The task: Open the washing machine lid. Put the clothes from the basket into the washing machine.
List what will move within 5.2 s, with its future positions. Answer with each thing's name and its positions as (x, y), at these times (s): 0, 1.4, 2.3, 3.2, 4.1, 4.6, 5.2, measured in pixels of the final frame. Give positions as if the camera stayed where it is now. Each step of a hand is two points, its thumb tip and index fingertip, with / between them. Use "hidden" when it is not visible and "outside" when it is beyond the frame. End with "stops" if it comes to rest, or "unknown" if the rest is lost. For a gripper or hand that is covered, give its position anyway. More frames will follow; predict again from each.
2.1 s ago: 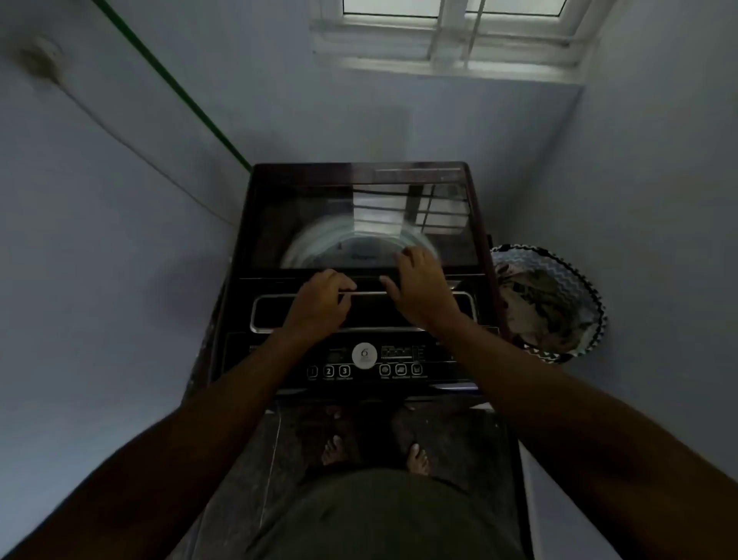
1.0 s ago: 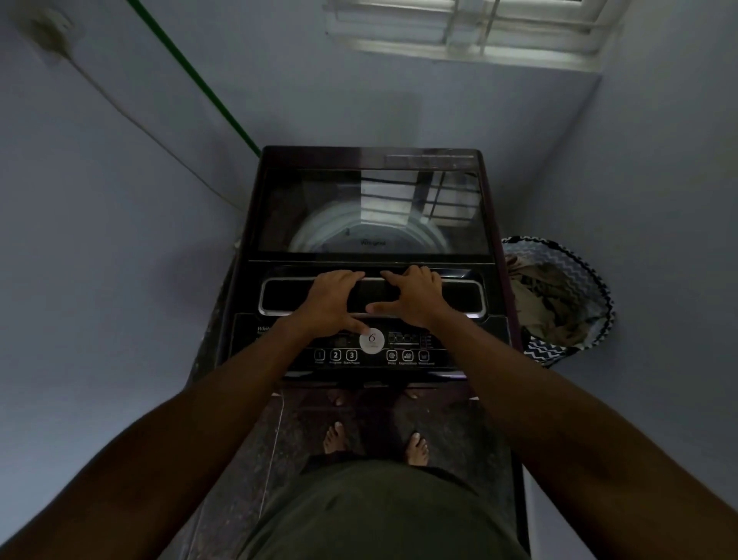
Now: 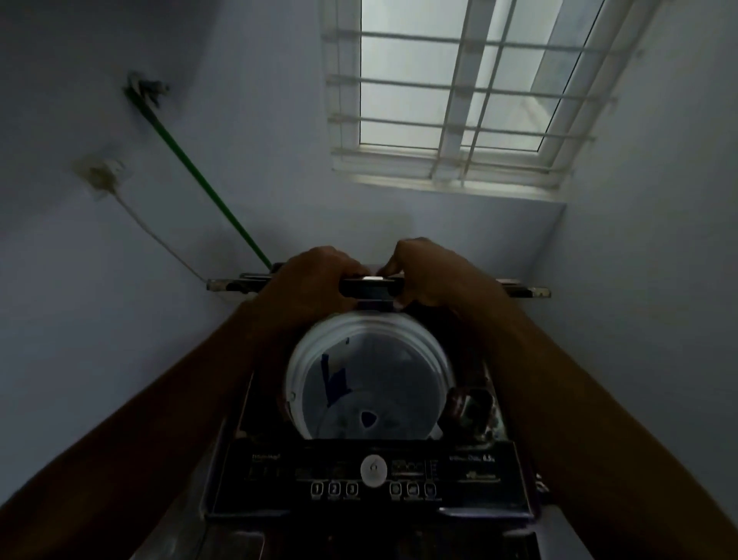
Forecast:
glass washing machine lid with black handle: (375, 286) (377, 207) (376, 204) (369, 209) stops
large tan garment: (547, 416) (547, 416) (547, 416) (547, 416) (547, 416) (547, 416) (529, 407)
left hand: (366, 298)/(370, 284) (372, 151)/(368, 136) (368, 176)/(362, 129) (405, 162)/(410, 154) (527, 364)/(528, 371) (545, 385)/(543, 375) (526, 397)/(519, 400)
right hand: (398, 304)/(380, 276) (386, 184)/(378, 125) (380, 184)/(382, 127) (444, 184)/(447, 178) (556, 378)/(560, 376) (574, 392)/(574, 392) (514, 415)/(530, 391)

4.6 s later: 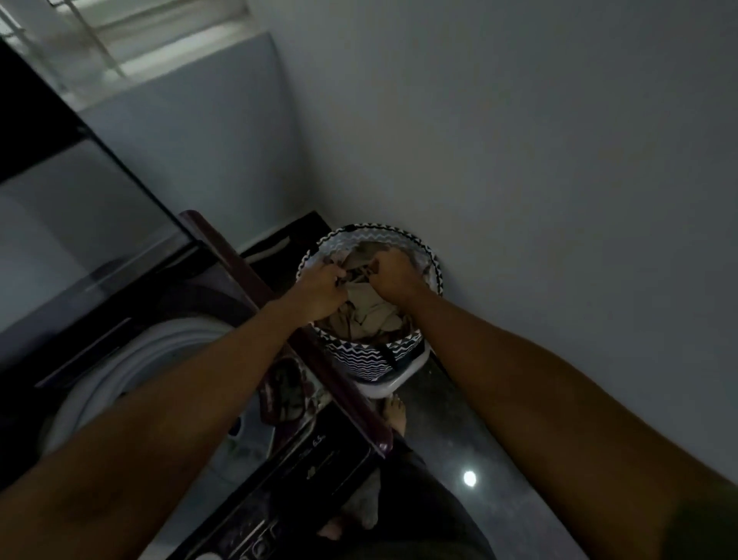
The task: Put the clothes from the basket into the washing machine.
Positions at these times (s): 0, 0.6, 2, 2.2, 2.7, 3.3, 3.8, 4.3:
large tan garment: (369, 309) (360, 297) (291, 260) (247, 282) (198, 342) (208, 347) (96, 381) (146, 363)
left hand: (345, 292)/(342, 278) (350, 296)/(348, 300) (284, 236)/(246, 222) (228, 256)/(209, 249) (111, 313)/(111, 302) (184, 355)/(143, 309) (49, 369)/outside (85, 395)/(45, 369)
right hand: (374, 279)/(375, 275) (352, 317)/(356, 278) (255, 208)/(246, 211) (194, 230)/(185, 241) (158, 308)/(138, 309) (202, 307)/(208, 299) outside/(14, 349) (219, 359)/(181, 300)

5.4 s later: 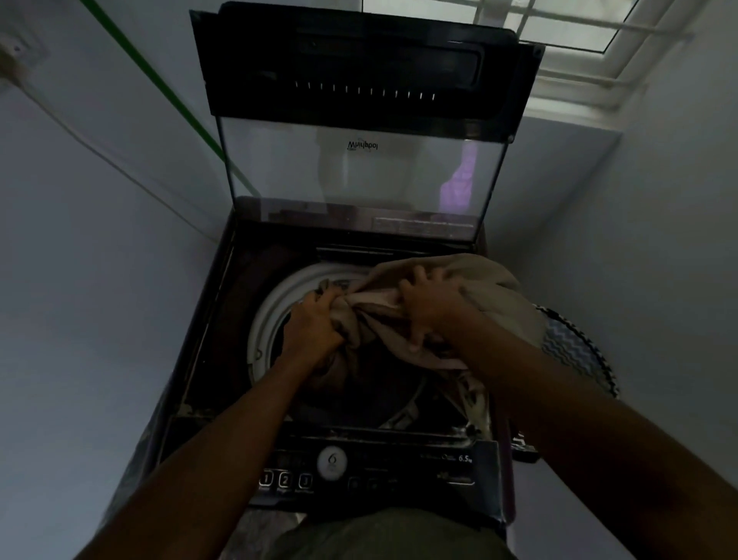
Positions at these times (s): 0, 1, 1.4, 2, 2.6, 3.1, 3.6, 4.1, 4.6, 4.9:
large tan garment: (398, 314) (389, 308) (423, 320) (438, 329) hidden hidden hidden hidden hidden hidden
olive green garment: hidden hidden hidden hidden hidden (526, 372) (526, 372) (512, 384) (566, 344) (563, 326)
left hand: (354, 324)/(341, 289) (295, 319)/(252, 302) (320, 337)/(297, 310) (338, 333)/(321, 326) (332, 319)/(334, 304) (461, 297)/(466, 293) (538, 335)/(545, 338) (532, 364)/(527, 362) (583, 331)/(531, 318) (589, 314)/(577, 324)
right hand: (413, 346)/(402, 285) (323, 288)/(315, 277) (357, 333)/(368, 316) (351, 319)/(356, 318) (353, 311)/(345, 314) (473, 287)/(467, 282) (537, 360)/(538, 357) (507, 372)/(527, 365) (578, 340)/(551, 331) (563, 313)/(556, 314)

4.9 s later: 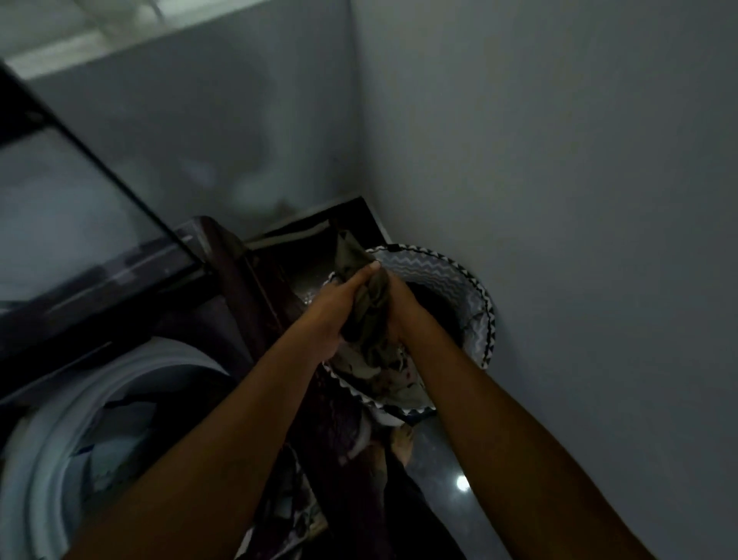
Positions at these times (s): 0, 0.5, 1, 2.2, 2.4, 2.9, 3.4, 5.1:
olive green garment: (366, 298) (322, 308) (122, 381) hidden hidden hidden hidden hidden
beige garment: (386, 375) (386, 375) (347, 359) (355, 374) (355, 374) (355, 374) (385, 345) (337, 306)
left hand: (383, 267)/(386, 277) (331, 298)/(318, 291) (22, 428)/outside (145, 425)/(155, 409) (237, 375)/(247, 360) (370, 323)/(373, 317) (365, 326)/(366, 323) (328, 337)/(288, 296)
right hand: (370, 269)/(361, 277) (344, 295)/(325, 301) (272, 353)/(281, 337) (169, 403)/(140, 415) (291, 342)/(272, 341) (383, 325)/(381, 331) (381, 342)/(401, 333) (368, 314)/(346, 300)

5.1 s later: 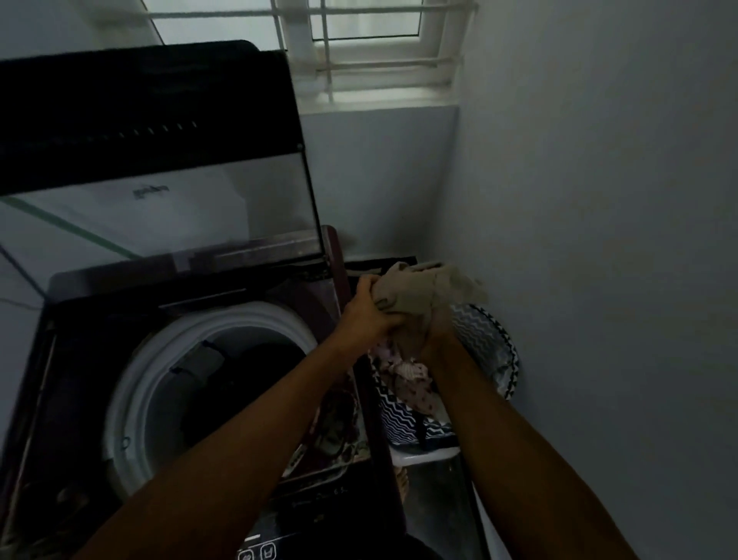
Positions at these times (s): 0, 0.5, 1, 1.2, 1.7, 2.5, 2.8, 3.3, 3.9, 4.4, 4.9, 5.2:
beige garment: (421, 300) (308, 315) (236, 381) (231, 387) (245, 423) hidden hidden hidden hidden hidden hidden hidden
pink striped patterned garment: (408, 379) (408, 379) (408, 379) (408, 379) (408, 379) (408, 379) (408, 379) (425, 350) (419, 326) (426, 309) (406, 284) (360, 284)
left hand: (411, 317)/(388, 287) (271, 307)/(255, 305) (179, 364)/(165, 347) (212, 399)/(192, 364) (219, 381)/(222, 356) (388, 319)/(393, 316) (425, 340)/(422, 331) (425, 325)/(425, 322) (423, 332)/(396, 294) (427, 307)/(415, 291) (415, 276)/(394, 251) (353, 267)/(352, 224)

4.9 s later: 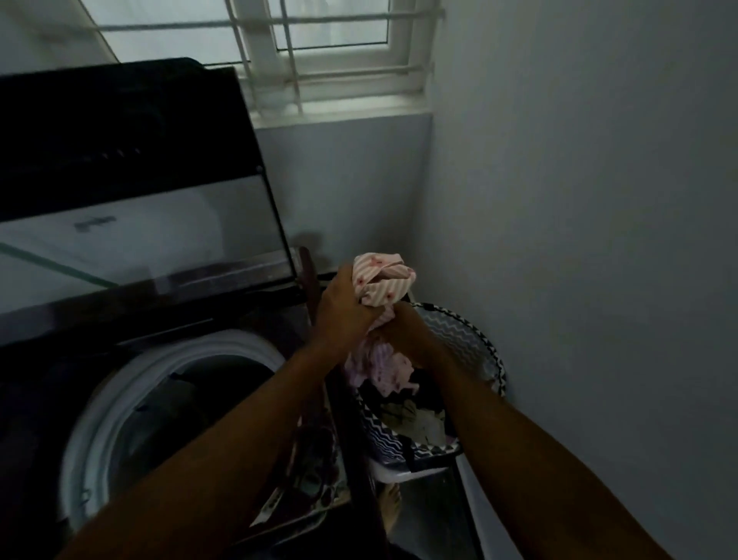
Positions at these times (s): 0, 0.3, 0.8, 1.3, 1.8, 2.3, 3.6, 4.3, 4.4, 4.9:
pink striped patterned garment: (381, 309) (340, 308) (303, 360) (306, 354) (265, 375) (240, 386) (198, 409) stops
left hand: (390, 300)/(367, 274) (320, 297)/(317, 252) (248, 366)/(240, 343) (258, 387)/(249, 353) (200, 380)/(201, 367) (155, 389)/(158, 383) (216, 370)/(216, 353) (344, 336)/(354, 327) (354, 326)/(362, 320) (404, 349)/(407, 354)
right hand: (368, 321)/(371, 308) (321, 314)/(324, 297) (256, 362)/(258, 346) (290, 339)/(324, 308) (216, 362)/(220, 367) (193, 379)/(203, 374) (216, 356)/(206, 354) (393, 339)/(386, 333) (411, 352)/(403, 349) (432, 363)/(431, 364)

